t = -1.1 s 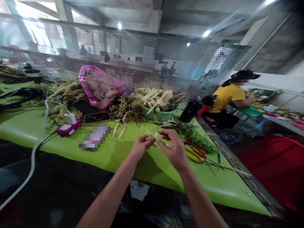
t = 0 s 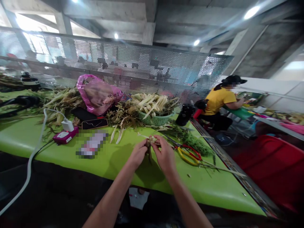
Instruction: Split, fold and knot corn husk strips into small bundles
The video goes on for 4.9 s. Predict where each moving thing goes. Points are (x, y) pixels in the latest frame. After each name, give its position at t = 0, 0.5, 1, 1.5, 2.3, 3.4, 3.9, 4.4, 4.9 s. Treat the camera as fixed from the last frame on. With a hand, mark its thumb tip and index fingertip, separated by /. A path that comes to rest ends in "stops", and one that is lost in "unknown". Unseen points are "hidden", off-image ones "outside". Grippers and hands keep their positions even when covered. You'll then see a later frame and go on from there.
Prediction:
small corn husk strip bundle: (151, 141) (151, 141) (156, 147) (151, 145) (155, 147) (154, 146) (156, 146) (155, 146) (154, 143)
left hand: (148, 150)/(154, 144) (149, 145)/(152, 146) (150, 147)/(151, 152) (149, 148)/(153, 152) (154, 148)/(156, 151) (153, 147)/(154, 151) (155, 149)/(158, 151) (158, 151)/(162, 151) (154, 146)/(155, 147)
right hand: (153, 143)/(152, 136) (153, 147)/(154, 139) (161, 141)/(161, 142) (153, 144)/(153, 143) (158, 140)/(159, 137) (157, 143)/(155, 143) (159, 142)/(159, 141) (157, 144)/(156, 145) (159, 140)/(158, 135)

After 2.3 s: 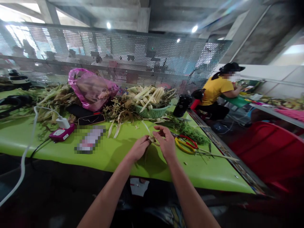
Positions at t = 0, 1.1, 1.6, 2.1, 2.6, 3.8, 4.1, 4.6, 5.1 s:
small corn husk strip bundle: (152, 139) (151, 138) (153, 138) (152, 138) (151, 135) (144, 132) (144, 131) (140, 132) (148, 136)
left hand: (151, 140)/(153, 142) (150, 139)/(152, 143) (152, 141)/(156, 142) (155, 143)/(159, 142) (151, 137)/(152, 139) (146, 132)/(146, 133) (146, 133)/(146, 132) (142, 132)/(144, 133) (150, 136)/(150, 136)
right hand: (155, 132)/(156, 129) (154, 135)/(152, 135) (156, 134)/(156, 133) (154, 136)/(153, 136) (156, 132)/(155, 127) (145, 138)/(148, 137) (146, 137)/(146, 137) (144, 142)/(145, 146) (154, 134)/(154, 135)

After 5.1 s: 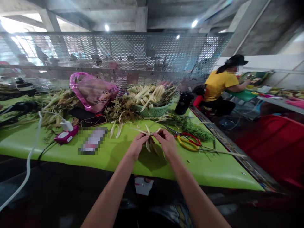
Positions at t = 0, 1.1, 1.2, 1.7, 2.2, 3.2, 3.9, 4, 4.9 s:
small corn husk strip bundle: (149, 135) (153, 136) (154, 136) (157, 139) (152, 137) (148, 132) (148, 134) (149, 136) (150, 136)
left hand: (151, 135)/(151, 135) (155, 138)/(157, 136) (156, 139)/(158, 136) (159, 143)/(159, 145) (154, 138)/(156, 139) (148, 133)/(150, 133) (148, 135)/(147, 134) (149, 135)/(148, 134) (151, 138)/(150, 137)

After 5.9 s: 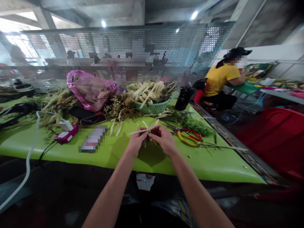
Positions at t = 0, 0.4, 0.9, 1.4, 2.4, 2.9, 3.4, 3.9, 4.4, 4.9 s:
right hand: (150, 134)/(152, 130) (149, 133)/(149, 133) (148, 134)/(148, 135) (147, 136)/(146, 135) (154, 130)/(155, 132) (155, 131)/(157, 131) (153, 131)/(156, 132) (152, 135)/(148, 131) (144, 140)/(141, 140) (153, 131)/(153, 132)

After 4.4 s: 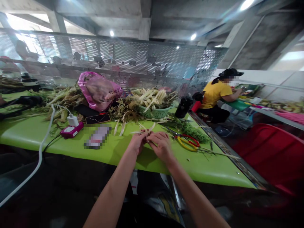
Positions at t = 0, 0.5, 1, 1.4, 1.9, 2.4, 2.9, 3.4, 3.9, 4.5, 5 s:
small corn husk strip bundle: (148, 133) (155, 135) (149, 133) (153, 135) (154, 133) (153, 135) (154, 137) (155, 136) (153, 135) (153, 138) (153, 138)
left hand: (151, 132)/(149, 132) (157, 136)/(155, 136) (152, 133)/(149, 133) (154, 139)/(154, 138) (157, 136)/(154, 137) (157, 136)/(156, 139) (154, 141)/(156, 142) (157, 138)/(156, 138) (153, 137)/(154, 137) (155, 140)/(154, 140) (155, 140)/(154, 140)
right hand: (149, 141)/(145, 140) (158, 133)/(157, 134) (155, 136)/(156, 134) (155, 135)/(154, 131) (157, 133)/(160, 133) (155, 135)/(154, 135) (154, 136)/(157, 131) (157, 135)/(157, 134) (155, 137)/(152, 133) (155, 136)/(154, 138) (154, 135)/(152, 135)

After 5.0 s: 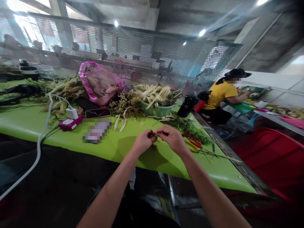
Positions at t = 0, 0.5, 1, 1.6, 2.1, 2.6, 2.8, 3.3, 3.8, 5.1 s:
right hand: (156, 133)/(154, 133) (154, 134)/(154, 134) (157, 134)/(155, 135) (162, 131)/(160, 134) (164, 132)/(162, 134) (165, 132)/(163, 135) (166, 132)/(162, 135) (167, 132)/(163, 135) (164, 134)/(162, 136) (160, 134)/(158, 135)

